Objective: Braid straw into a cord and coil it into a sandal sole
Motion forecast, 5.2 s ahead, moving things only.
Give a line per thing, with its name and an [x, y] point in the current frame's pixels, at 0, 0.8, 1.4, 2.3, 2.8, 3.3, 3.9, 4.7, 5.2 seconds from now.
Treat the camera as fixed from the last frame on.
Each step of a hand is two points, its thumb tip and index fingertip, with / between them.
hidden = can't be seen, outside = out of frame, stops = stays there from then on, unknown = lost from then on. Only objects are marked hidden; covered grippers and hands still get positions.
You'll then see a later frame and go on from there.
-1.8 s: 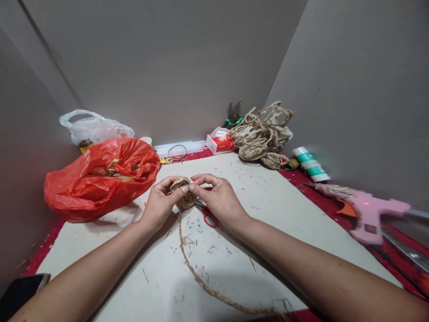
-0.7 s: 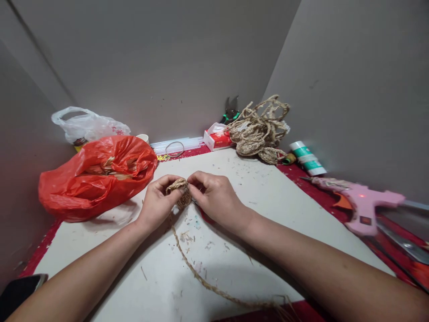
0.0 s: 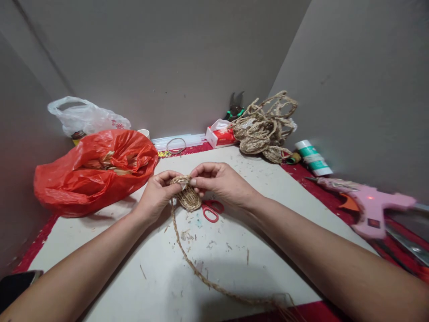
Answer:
coiled straw sandal sole: [187, 194] [186, 195] [187, 196] [187, 197] [188, 198] [186, 199] [184, 201] [185, 201] [186, 205]
braided straw cord: [200, 276] [200, 276] [201, 278] [202, 279] [203, 279] [202, 280] [205, 282] [205, 284] [206, 286]
left hand: [188, 186]/[183, 181] [190, 187]/[186, 182] [190, 187]/[186, 183] [187, 184]/[186, 187] [185, 188]/[187, 189] [184, 188]/[187, 188] [185, 190]/[187, 186] [190, 192]/[183, 177] [194, 195]/[186, 185]
right hand: [190, 184]/[192, 180] [189, 187]/[191, 184] [191, 188]/[192, 185] [194, 187]/[191, 188] [195, 188]/[191, 189] [195, 189]/[193, 189] [194, 192]/[193, 190] [194, 190]/[193, 190] [194, 194]/[193, 190]

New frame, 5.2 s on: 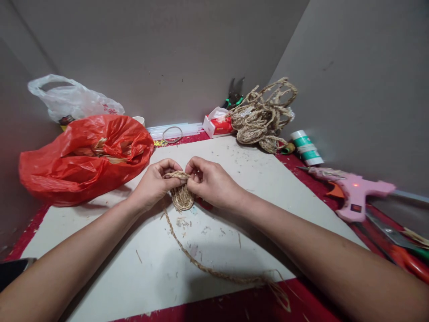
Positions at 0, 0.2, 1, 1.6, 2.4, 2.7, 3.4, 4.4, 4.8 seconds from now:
coiled straw sandal sole: [181, 192] [180, 193] [176, 187] [180, 185] [181, 178] [182, 177] [183, 176] [182, 168] [180, 170]
braided straw cord: [200, 267] [198, 265] [195, 265] [195, 265] [193, 264] [192, 264] [192, 269] [194, 263] [192, 262]
left hand: [189, 182]/[181, 173] [185, 183]/[179, 174] [183, 176]/[177, 169] [187, 178]/[181, 173] [180, 168]/[175, 168] [178, 164]/[174, 166] [179, 167]/[176, 165] [184, 167]/[184, 166] [181, 167]/[180, 169]
right hand: [190, 182]/[188, 178] [191, 182]/[187, 180] [184, 179]/[188, 173] [187, 173]/[188, 175] [182, 183]/[173, 163] [185, 181]/[174, 163] [178, 184]/[174, 166] [185, 178]/[183, 162] [178, 184]/[178, 164]

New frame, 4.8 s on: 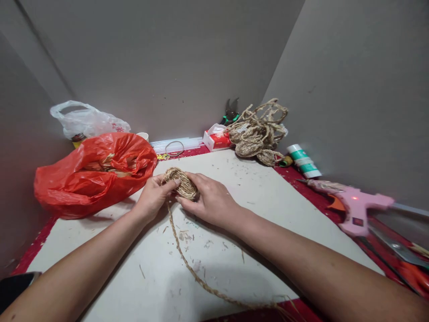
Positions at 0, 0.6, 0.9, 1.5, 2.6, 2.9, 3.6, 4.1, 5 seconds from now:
coiled straw sandal sole: [183, 183] [181, 189] [179, 192] [179, 195] [176, 192] [179, 189] [186, 177] [185, 182] [186, 182]
braided straw cord: [196, 277] [198, 279] [197, 278] [197, 279] [197, 279] [197, 279] [197, 264] stops
left hand: [184, 181]/[183, 183] [183, 182]/[181, 178] [185, 182]/[183, 179] [186, 184]/[183, 182] [184, 182]/[180, 180] [184, 181]/[179, 179] [175, 174]/[170, 172] [170, 180]/[177, 175] [175, 181]/[175, 171]
right hand: [181, 197]/[181, 177] [186, 180]/[185, 179] [184, 182]/[185, 182] [183, 185]/[189, 184] [182, 190]/[182, 185] [177, 203]/[179, 178] [183, 187]/[183, 167] [182, 187]/[182, 173] [182, 187]/[184, 172]

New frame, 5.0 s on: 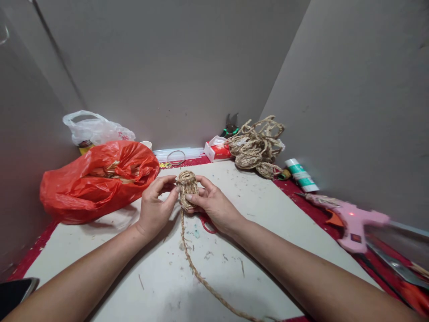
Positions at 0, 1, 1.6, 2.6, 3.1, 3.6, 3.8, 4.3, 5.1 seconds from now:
coiled straw sandal sole: [188, 191] [187, 191] [188, 194] [194, 210] [195, 209] [193, 206] stops
small red-handled scissors: [208, 224] [208, 224] [208, 224] [208, 224] [208, 224] [208, 224] [206, 223] [235, 233] [189, 208]
braided straw cord: [195, 273] [195, 273] [195, 276] [197, 286] [199, 285] [197, 287] [198, 285] [195, 281] [193, 282]
left hand: [178, 189]/[178, 180] [175, 186]/[176, 183] [172, 187]/[174, 186] [184, 197]/[187, 197] [187, 196]/[189, 193] [181, 194]/[185, 195] [180, 193]/[185, 196] stops
right hand: [184, 196]/[186, 182] [184, 195]/[186, 184] [184, 197]/[186, 186] [189, 196]/[186, 197] [192, 192]/[191, 195] [195, 185]/[193, 181] [207, 209]/[215, 213] [252, 247]/[262, 248] [185, 209]/[203, 225]

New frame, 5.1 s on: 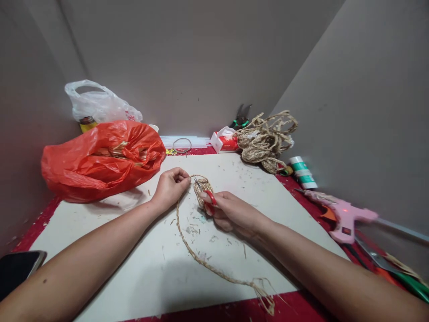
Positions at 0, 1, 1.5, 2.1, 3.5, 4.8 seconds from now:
coiled straw sandal sole: [202, 189] [202, 189] [202, 189] [202, 189] [202, 189] [205, 197]
small red-handled scissors: [206, 193] [208, 197] [212, 195] [216, 195] [215, 218] [209, 231]
braided straw cord: [200, 261] [201, 267] [201, 266] [202, 268] [191, 252] [193, 264]
left hand: [192, 180]/[190, 181] [195, 185]/[195, 188] [193, 186]/[195, 190] [194, 187]/[197, 190] [175, 175]/[176, 177] [195, 183]/[194, 190]
right hand: [197, 194]/[213, 210] [197, 197]/[219, 210] [204, 198]/[229, 206] [208, 200]/[230, 205] [215, 229]/[232, 219] [197, 184]/[194, 186]

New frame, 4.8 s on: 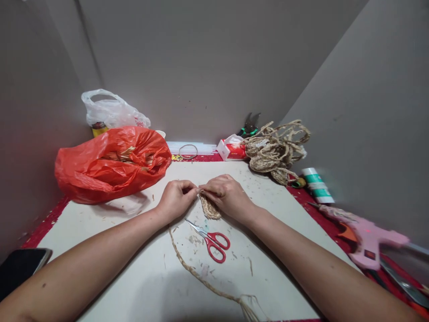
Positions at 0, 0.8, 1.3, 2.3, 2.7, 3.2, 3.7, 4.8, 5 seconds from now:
braided straw cord: [194, 275] [193, 272] [205, 273] stops
left hand: [200, 190]/[199, 198] [196, 188]/[197, 196] [207, 195]/[204, 197] [206, 194]/[199, 192] [205, 193]/[198, 192] [199, 198]/[196, 193] [208, 197]/[197, 187] [206, 199]/[198, 190] [204, 199]/[196, 191]
right hand: [202, 192]/[198, 194] [205, 194]/[200, 197] [210, 182]/[211, 185] [213, 181]/[213, 181] [209, 188]/[210, 187] [206, 191]/[206, 190] [205, 194]/[204, 195] [208, 195]/[213, 198] [207, 195]/[214, 200]

